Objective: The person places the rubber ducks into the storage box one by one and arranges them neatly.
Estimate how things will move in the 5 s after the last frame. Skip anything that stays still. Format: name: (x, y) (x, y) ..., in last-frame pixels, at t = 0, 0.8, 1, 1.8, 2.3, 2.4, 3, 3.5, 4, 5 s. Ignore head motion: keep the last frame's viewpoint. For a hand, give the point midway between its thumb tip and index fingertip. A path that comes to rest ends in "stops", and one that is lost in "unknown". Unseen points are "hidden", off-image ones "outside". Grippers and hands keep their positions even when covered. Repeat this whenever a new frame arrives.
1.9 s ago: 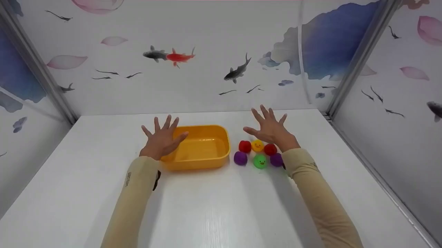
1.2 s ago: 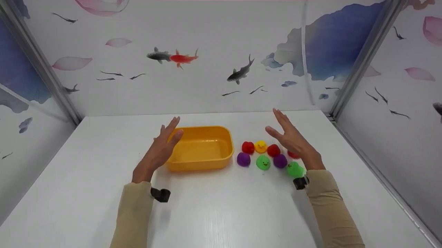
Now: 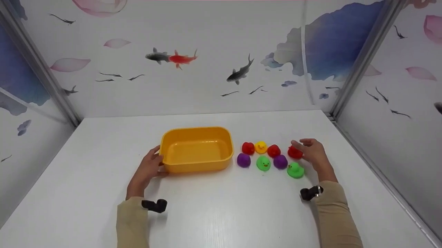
red rubber duck: (295, 152) (294, 152) (295, 151) (284, 139) (267, 135) (264, 133) (233, 130) (214, 131) (198, 135) (181, 146)
right hand: (299, 141) (296, 148) (296, 148) (286, 135) (271, 133) (267, 131) (237, 128) (216, 129) (200, 134) (184, 143)

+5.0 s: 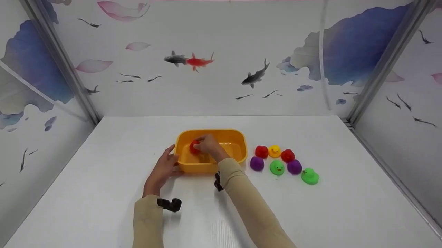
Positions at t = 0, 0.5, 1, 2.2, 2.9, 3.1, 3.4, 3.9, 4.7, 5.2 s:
red rubber duck: (262, 152) (262, 152) (262, 152) (262, 152) (262, 152) (262, 152) (262, 152) (261, 152) (258, 142) (252, 138)
right hand: (199, 144) (200, 143) (211, 143) (261, 134) (269, 143) (268, 146) (267, 147) (266, 150) (262, 143) (256, 138)

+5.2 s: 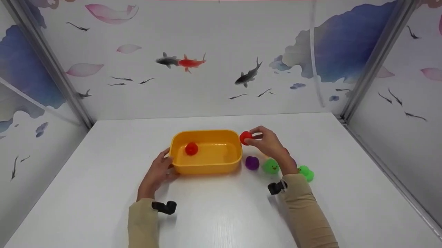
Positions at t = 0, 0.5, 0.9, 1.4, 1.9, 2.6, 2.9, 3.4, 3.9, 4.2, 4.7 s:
red rubber duck: (246, 138) (235, 136) (221, 132) (207, 138) (205, 141) (201, 148) stops
right hand: (250, 138) (240, 135) (224, 131) (211, 137) (209, 141) (204, 147) (206, 144) (213, 133) (235, 133) (249, 132) (270, 128)

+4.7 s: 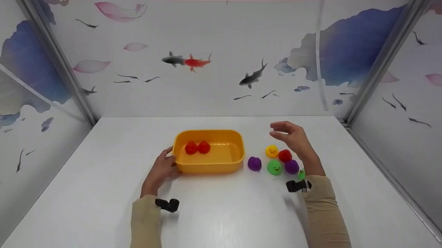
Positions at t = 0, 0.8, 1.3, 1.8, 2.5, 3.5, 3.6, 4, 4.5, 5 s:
yellow rubber duck: (272, 151) (272, 151) (272, 151) (272, 152) (267, 140) (249, 141) (246, 141) (235, 143) (224, 142) (220, 146)
right hand: (274, 130) (278, 144) (276, 149) (275, 150) (271, 140) (253, 141) (250, 142) (238, 143) (228, 142) (223, 145)

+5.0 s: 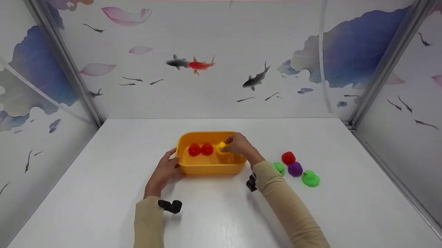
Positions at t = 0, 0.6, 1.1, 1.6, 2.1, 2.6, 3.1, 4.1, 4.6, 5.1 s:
right hand: (226, 147) (223, 150) (222, 148) (223, 145) (232, 146) (255, 145) (277, 142) (284, 162) (281, 166) (280, 165)

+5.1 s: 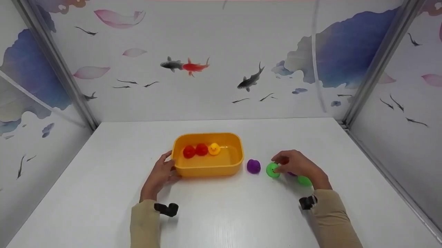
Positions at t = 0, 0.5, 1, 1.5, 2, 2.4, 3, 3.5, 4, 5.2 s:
green rubber duck: (273, 170) (269, 162) (264, 161) (255, 153) (239, 145) (232, 143) (229, 146) stops
right hand: (276, 165) (272, 160) (266, 159) (258, 153) (243, 145) (236, 142) (233, 144) (232, 146) (231, 144) (258, 153)

